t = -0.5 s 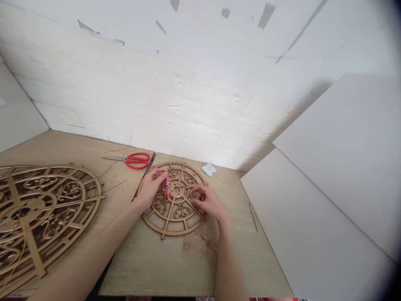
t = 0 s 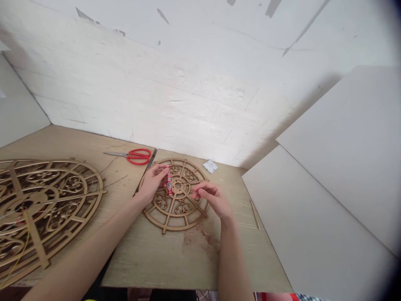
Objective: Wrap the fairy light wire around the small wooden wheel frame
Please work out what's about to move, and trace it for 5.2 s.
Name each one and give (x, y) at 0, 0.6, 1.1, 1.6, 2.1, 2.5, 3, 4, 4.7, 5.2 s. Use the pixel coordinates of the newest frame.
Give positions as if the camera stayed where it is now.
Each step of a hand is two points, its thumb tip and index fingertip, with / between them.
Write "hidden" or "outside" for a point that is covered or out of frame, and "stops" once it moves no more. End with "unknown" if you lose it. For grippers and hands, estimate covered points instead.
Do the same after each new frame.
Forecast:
right hand: (196, 190)/(192, 191) (201, 196)/(189, 195) (195, 185)/(190, 185) (199, 179)/(195, 178) (204, 177)/(201, 175) (212, 174)/(210, 172) (215, 174)/(215, 172) (175, 188)/(173, 184) (173, 190)/(170, 180) (172, 191)/(166, 183)

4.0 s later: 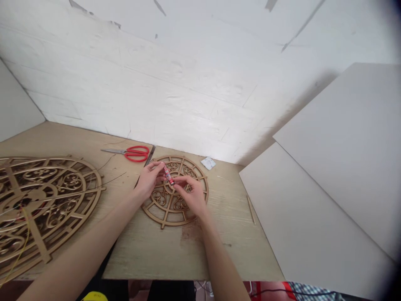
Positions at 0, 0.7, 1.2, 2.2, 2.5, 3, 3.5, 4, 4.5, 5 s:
red glue tube: (168, 175) (169, 177) (168, 175) (172, 174) (181, 171) (183, 171) (182, 172) (183, 172) (184, 172) (180, 173)
left hand: (167, 163)/(165, 165) (168, 164)/(164, 166) (169, 164)/(165, 166) (169, 164)/(167, 165) (171, 168)/(170, 167) (170, 166)/(170, 167) (174, 169)/(172, 169) stops
right hand: (174, 185)/(172, 181) (172, 186)/(168, 177) (171, 187)/(165, 180) (176, 185)/(172, 179) (192, 176)/(190, 171) (195, 175)/(193, 172) (194, 175)/(191, 172) (195, 174)/(193, 171) (196, 174)/(195, 171) (193, 174)/(192, 171)

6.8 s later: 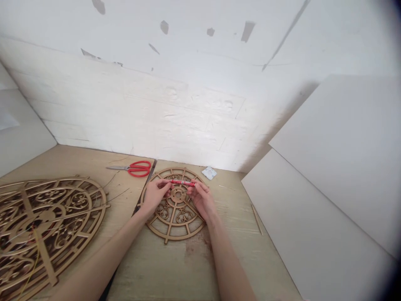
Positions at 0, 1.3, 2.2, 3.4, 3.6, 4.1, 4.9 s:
right hand: (195, 184)/(191, 181) (198, 187)/(195, 186) (203, 185)/(202, 183) stops

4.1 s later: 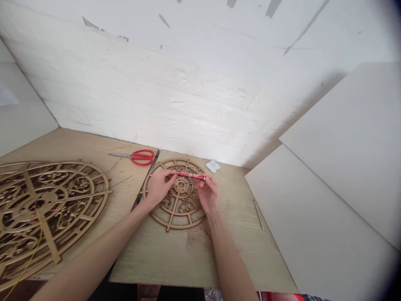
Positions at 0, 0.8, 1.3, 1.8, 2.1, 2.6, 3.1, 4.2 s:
right hand: (206, 177)/(204, 175) (205, 177)/(205, 174) (205, 177)/(204, 175) (206, 177)/(205, 175) (206, 177)/(205, 175) (205, 176)/(204, 175) (203, 175)/(201, 173) (198, 177)/(196, 174)

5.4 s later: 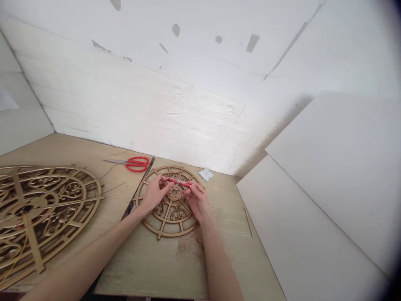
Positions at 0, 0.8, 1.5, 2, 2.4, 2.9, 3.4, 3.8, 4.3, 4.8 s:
red glue tube: (179, 181) (181, 186) (180, 184) (181, 183) (181, 182) (184, 182) (189, 184) stops
left hand: (175, 183)/(168, 183) (173, 186)/(172, 187) (174, 185)/(170, 186) (173, 183)/(169, 184) (173, 182)/(169, 182) (171, 183)/(167, 186) (174, 184)/(172, 186) (174, 185)/(173, 188) stops
right hand: (191, 185)/(189, 183) (195, 186)/(193, 184) (192, 186)/(190, 185) (195, 184)/(194, 184) (194, 184)/(194, 185) (199, 182)/(197, 183) (204, 183)/(200, 186) stops

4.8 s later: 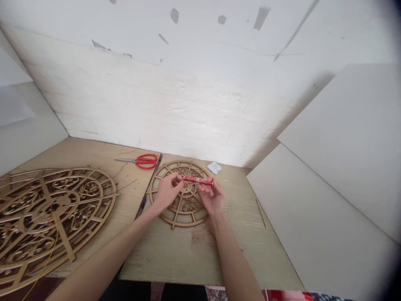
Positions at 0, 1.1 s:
right hand: (213, 176)/(210, 182) (209, 177)/(204, 176)

